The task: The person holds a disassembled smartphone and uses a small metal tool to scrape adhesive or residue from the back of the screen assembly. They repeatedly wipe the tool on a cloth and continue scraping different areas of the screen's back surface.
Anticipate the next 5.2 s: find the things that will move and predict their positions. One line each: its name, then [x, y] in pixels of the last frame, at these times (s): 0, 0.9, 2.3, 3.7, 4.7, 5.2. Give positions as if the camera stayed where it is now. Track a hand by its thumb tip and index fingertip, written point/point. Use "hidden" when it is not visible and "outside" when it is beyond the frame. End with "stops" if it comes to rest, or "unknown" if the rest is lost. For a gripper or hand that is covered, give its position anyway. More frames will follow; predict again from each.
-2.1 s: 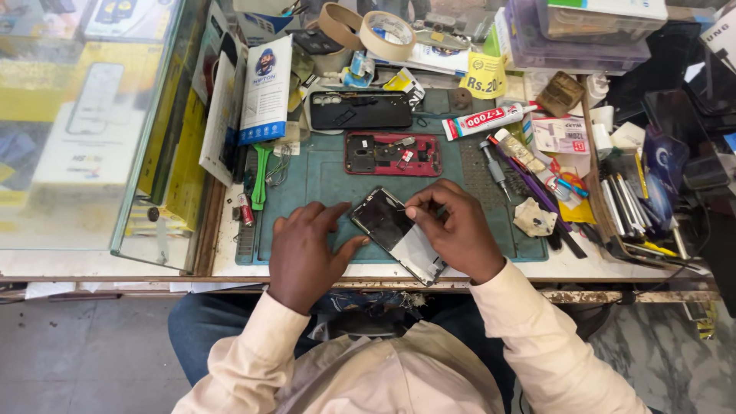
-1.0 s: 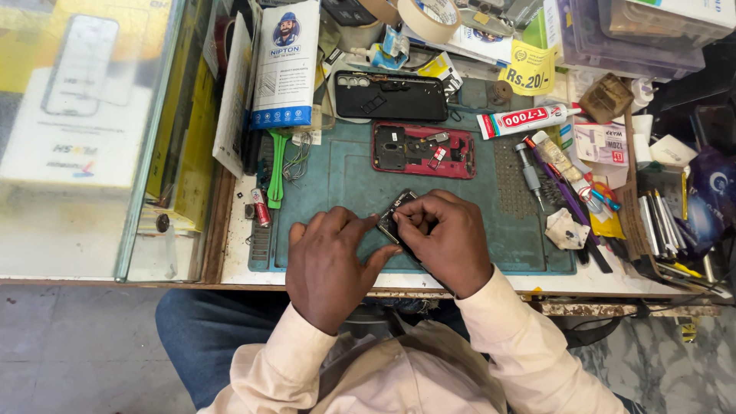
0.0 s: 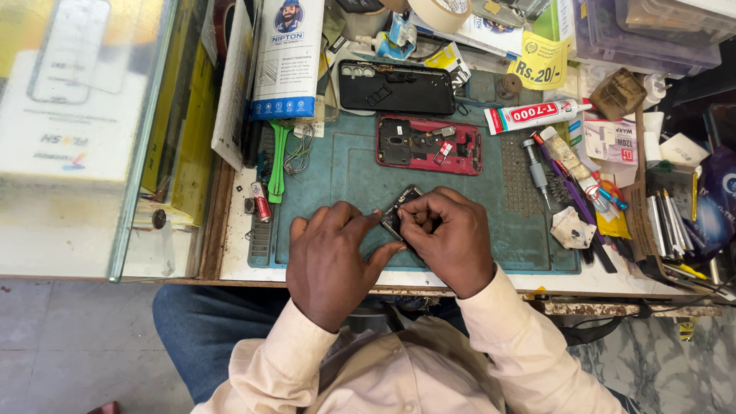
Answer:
black and silver phone screen assembly: [421, 232] [431, 222] [449, 225] [464, 224] [507, 250] [530, 272]
left hand: [399, 251]/[379, 215] [406, 240]/[389, 212] [429, 240]/[407, 210] [444, 237]/[418, 208] [474, 306]/[452, 261] [511, 310]/[476, 268]
right hand: [402, 216]/[409, 211] [409, 215]/[413, 207] [431, 215]/[429, 207] [442, 206]/[436, 198] [568, 269]/[554, 253] [565, 334]/[566, 294]

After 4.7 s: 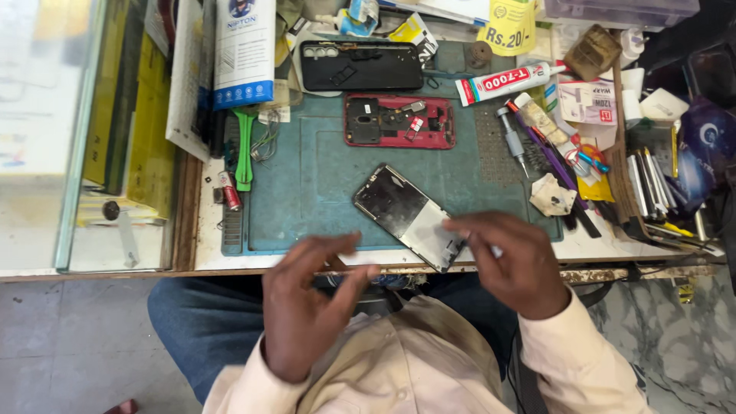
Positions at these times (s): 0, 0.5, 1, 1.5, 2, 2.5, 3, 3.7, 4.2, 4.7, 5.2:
black and silver phone screen assembly: [411, 217] [437, 237] [462, 253] [466, 249] [456, 282] [422, 348] [434, 296] [421, 297] [403, 290] [407, 275] [411, 280]
small thin metal scraping tool: hidden hidden hidden hidden hidden hidden hidden [500, 275] [453, 287] [406, 299] [357, 312]
left hand: [374, 272]/[355, 231] [395, 270]/[388, 238] [413, 265]/[419, 247] [443, 246]/[419, 226] [419, 274]/[428, 239] [411, 316]/[428, 292] [413, 368]/[433, 277] [407, 354]/[429, 272] [411, 358]/[391, 246] [425, 346]/[389, 235] [283, 285]/[400, 238]
right hand: [469, 231]/[452, 216] [475, 295]/[465, 255] [498, 309]/[492, 273] [506, 315]/[500, 285] [525, 382]/[543, 312] [476, 296]/[463, 272] [504, 270]/[493, 247] [520, 273]/[524, 244] [421, 309]/[418, 298] [377, 332]/[377, 320] [369, 318]/[365, 304]

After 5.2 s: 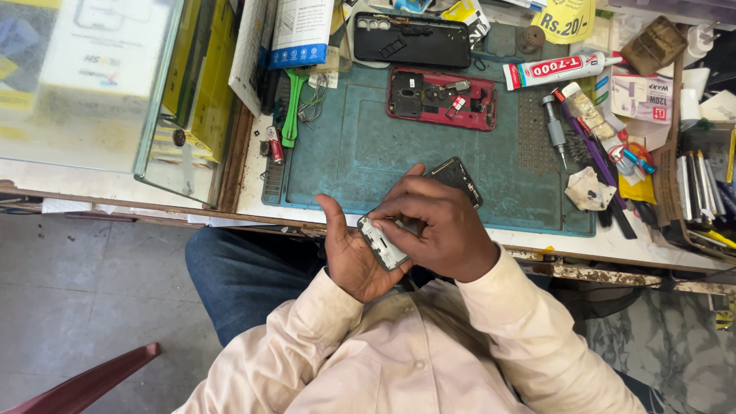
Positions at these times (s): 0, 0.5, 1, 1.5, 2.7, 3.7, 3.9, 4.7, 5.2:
small thin metal scraping tool: [368, 221] [362, 217] [366, 222] [369, 227] [382, 207] [368, 228] [394, 202] [366, 231] [384, 202]
left hand: [307, 197]/[414, 175] [319, 184]/[417, 171] [333, 181]/[418, 169] [342, 183]/[421, 167] [366, 189]/[420, 168] [365, 198]/[407, 167] [368, 202]/[409, 167] [367, 199]/[415, 179] [355, 194]/[405, 164]
right hand: [378, 228]/[376, 215] [375, 224]/[371, 211] [378, 239]/[378, 227] [375, 227]/[383, 220] [385, 214]/[395, 208] [374, 232]/[386, 229] [396, 207]/[406, 204] [372, 236]/[383, 232] [387, 208]/[394, 201]

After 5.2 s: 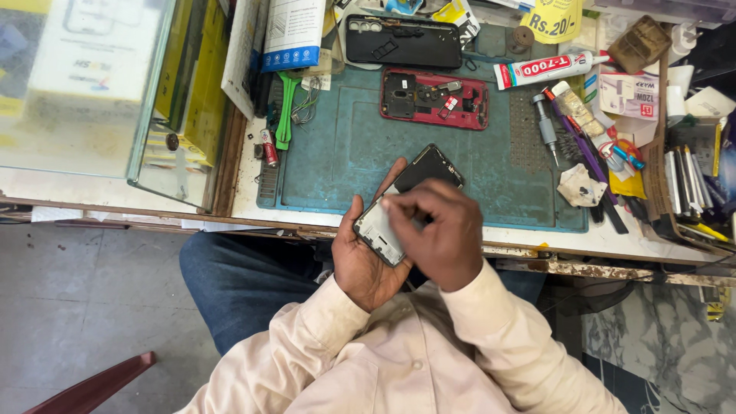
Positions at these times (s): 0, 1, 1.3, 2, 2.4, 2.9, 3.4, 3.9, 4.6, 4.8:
black and silver phone screen assembly: [408, 205] [423, 221] [425, 227] [415, 219] [421, 220] [418, 219] [418, 220] [423, 220] stops
small thin metal scraping tool: [382, 200] hidden hidden [412, 207] [414, 207] [407, 207] [408, 205] [419, 193] [431, 184] [423, 197]
left hand: [354, 193]/[402, 162] [371, 208]/[427, 185] [398, 218]/[434, 184] [381, 199]/[429, 204] [385, 201]/[431, 203] [385, 202]/[427, 206] [387, 200]/[430, 200] [394, 201]/[438, 199] [398, 203]/[443, 198] [393, 201]/[436, 206]
right hand: [385, 206]/[392, 199] [423, 233]/[430, 228] [427, 241]/[436, 236] [422, 214]/[427, 203] [420, 212]/[427, 206] [413, 212]/[422, 208] [414, 209]/[422, 205] [426, 197]/[429, 189] [437, 186]/[440, 180] [430, 203]/[435, 197]

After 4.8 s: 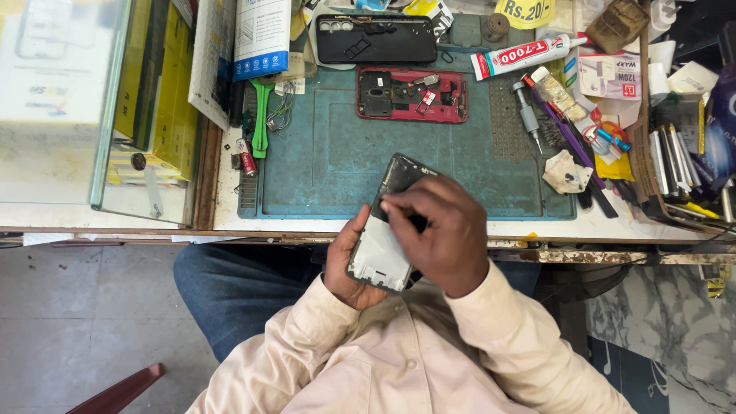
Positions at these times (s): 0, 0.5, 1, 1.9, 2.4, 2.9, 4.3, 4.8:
black and silver phone screen assembly: [393, 224] [386, 218] [386, 213] [385, 212] [387, 212] [385, 213] [386, 215] [389, 218]
small thin metal scraping tool: [382, 201] [358, 237] [348, 255] [342, 258] [350, 247] [344, 253] [355, 229] [360, 224]
left hand: [361, 205]/[404, 207] [352, 204]/[408, 203] [350, 198]/[417, 193] [349, 200]/[406, 197] [352, 201]/[405, 202] [351, 202]/[402, 202] [352, 199]/[405, 205] [354, 202]/[399, 210]
right hand: [389, 207]/[394, 200] [363, 246]/[367, 240] [359, 264]/[358, 255] [355, 266]/[356, 257] [360, 253]/[365, 245] [357, 256]/[358, 248] [363, 235]/[368, 229] [366, 230]/[371, 221]

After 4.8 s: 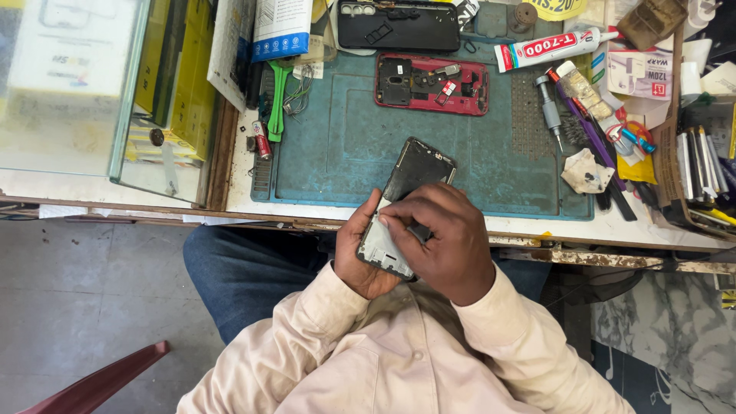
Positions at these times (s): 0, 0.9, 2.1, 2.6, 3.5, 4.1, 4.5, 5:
black and silver phone screen assembly: [406, 209] [410, 214] [409, 223] [415, 222] stops
small thin metal scraping tool: [378, 214] [410, 169] [408, 178] [421, 161] [420, 158] [409, 173] [422, 163] [425, 161]
left hand: [371, 191]/[417, 202] [383, 199]/[426, 190] [387, 206]/[421, 174] [395, 206]/[425, 172] [396, 208]/[409, 156] [399, 209]/[411, 153] [401, 210]/[414, 156] [392, 207]/[411, 161]
right hand: [385, 220]/[390, 212] [417, 169]/[420, 164] [416, 180]/[421, 171] [426, 164]/[430, 162] [426, 163]/[430, 159] [417, 176]/[424, 176] [426, 169]/[432, 167] [433, 167]/[433, 157]

